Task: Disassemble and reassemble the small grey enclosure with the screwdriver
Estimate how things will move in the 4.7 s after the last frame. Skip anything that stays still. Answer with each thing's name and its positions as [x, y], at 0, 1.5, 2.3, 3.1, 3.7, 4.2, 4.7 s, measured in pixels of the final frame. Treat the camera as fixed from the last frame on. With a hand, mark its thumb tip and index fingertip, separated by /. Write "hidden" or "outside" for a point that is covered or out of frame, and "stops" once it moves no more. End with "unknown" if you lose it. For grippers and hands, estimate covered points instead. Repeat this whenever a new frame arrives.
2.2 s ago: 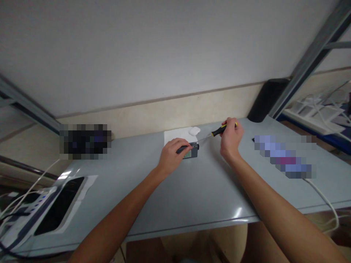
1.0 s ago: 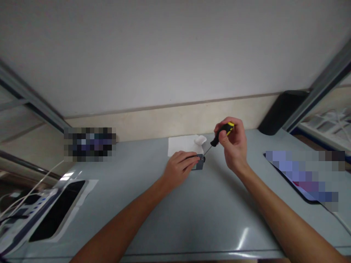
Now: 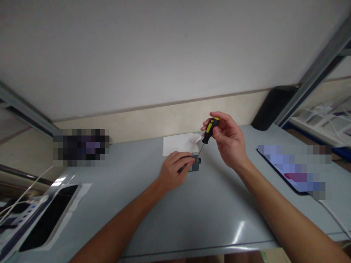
right hand: [210, 128]/[211, 117] [213, 128]/[213, 123] [212, 129]/[217, 124] [213, 130]/[215, 124] [206, 134]/[215, 123] stops

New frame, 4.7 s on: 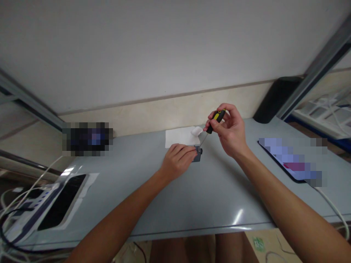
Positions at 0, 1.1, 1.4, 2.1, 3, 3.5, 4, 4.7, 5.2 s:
black and yellow screwdriver: [212, 126] [210, 124] [214, 120] [208, 130] [210, 129] [200, 134] [197, 137] [199, 134] [211, 129]
grey enclosure base with circuit board: [195, 155] [190, 155] [187, 155] [187, 155] [195, 162] [191, 162] stops
small black screw: hidden hidden [186, 141] [172, 141] stops
small black screw: hidden hidden hidden hidden hidden [178, 148] [178, 148] [173, 141] hidden
left hand: [195, 155]/[197, 154] [194, 149]/[191, 149] [187, 142]/[186, 143] [171, 142]/[174, 140] [197, 162]/[196, 155] [175, 143]/[174, 140] [176, 147]/[178, 144] [172, 143]/[173, 142] [175, 140]/[181, 141]
right hand: [208, 122]/[219, 112] [210, 119]/[220, 113] [215, 114]/[226, 111] [206, 126]/[213, 121] [207, 125]/[213, 119] [198, 131]/[207, 128] [194, 133]/[202, 131] [197, 131]/[206, 129] [211, 121]/[216, 122]

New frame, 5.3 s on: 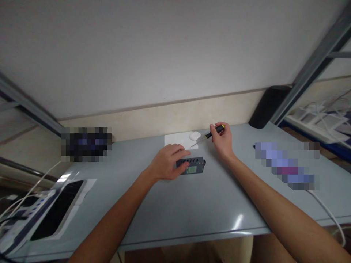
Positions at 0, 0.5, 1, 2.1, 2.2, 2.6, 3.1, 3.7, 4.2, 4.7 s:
black and yellow screwdriver: [212, 134] [217, 136] [216, 137] [206, 163] [206, 164] [210, 164] [215, 166] [222, 169] [229, 160] [215, 145]
grey enclosure base with circuit board: [191, 166] [186, 161] [189, 164] [181, 160] [182, 160] [189, 166] [188, 166] [183, 167] stops
grey enclosure cover with red lettering: hidden hidden hidden [182, 160] [183, 160] [190, 167] [190, 166] [190, 166] [200, 159] [204, 159]
left hand: [188, 163]/[190, 156] [183, 153]/[185, 158] [193, 177]/[196, 159] [169, 142]/[175, 152] [171, 144]/[175, 152] [182, 152]/[179, 163] [187, 160]/[189, 157] [186, 160]/[188, 157] [179, 165]/[188, 156] [176, 165]/[187, 157]
right hand: [210, 125]/[215, 126] [220, 121]/[222, 125] [213, 126]/[214, 129] [187, 147]/[192, 155] [186, 152]/[191, 155] [190, 156]/[197, 158] [191, 158]/[203, 165] [195, 167]/[209, 170] [207, 158]/[214, 161] [208, 126]/[211, 139]

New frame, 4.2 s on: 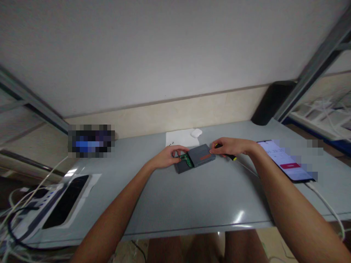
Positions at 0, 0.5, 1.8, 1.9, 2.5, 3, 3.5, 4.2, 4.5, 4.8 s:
black and yellow screwdriver: [231, 156] [216, 141] [198, 143] [198, 144] [198, 141] stops
left hand: [180, 161]/[189, 152] [177, 161]/[188, 153] [183, 158]/[190, 159] stops
right hand: [208, 154]/[215, 157] [209, 122]/[212, 135] [196, 134]/[198, 134] [196, 134]/[198, 135] [196, 133]/[194, 134] [196, 133]/[195, 132] [197, 131]/[197, 132] [197, 133]/[197, 129] [195, 135]/[198, 135] [197, 133]/[196, 132]

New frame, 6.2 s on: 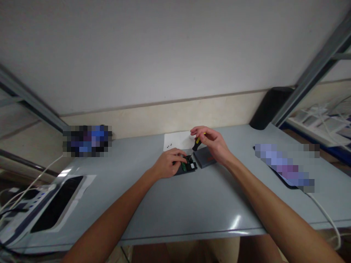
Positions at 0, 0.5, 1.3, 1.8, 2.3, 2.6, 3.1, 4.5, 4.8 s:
right hand: [198, 135]/[197, 138] [195, 137]/[195, 138] [194, 138]/[195, 137] [197, 135]/[193, 130] [198, 134]/[193, 136] [196, 136]/[194, 128] [199, 134]/[195, 129] [199, 134]/[197, 135] [196, 136]/[193, 132]

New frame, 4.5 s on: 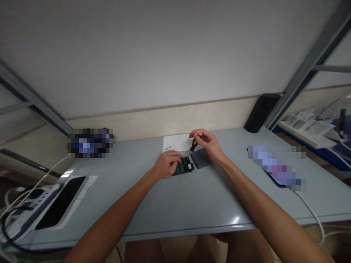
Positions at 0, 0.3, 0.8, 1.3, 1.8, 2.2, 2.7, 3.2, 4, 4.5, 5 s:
right hand: [195, 136]/[194, 138] [192, 139]/[190, 135] [193, 139]/[191, 134] [191, 141]/[191, 141] [189, 142]/[192, 137] [191, 142]/[191, 138] [192, 141]/[190, 138] [190, 144]/[191, 143] [190, 141]/[192, 141] [190, 139]/[190, 137] [190, 141]/[187, 133]

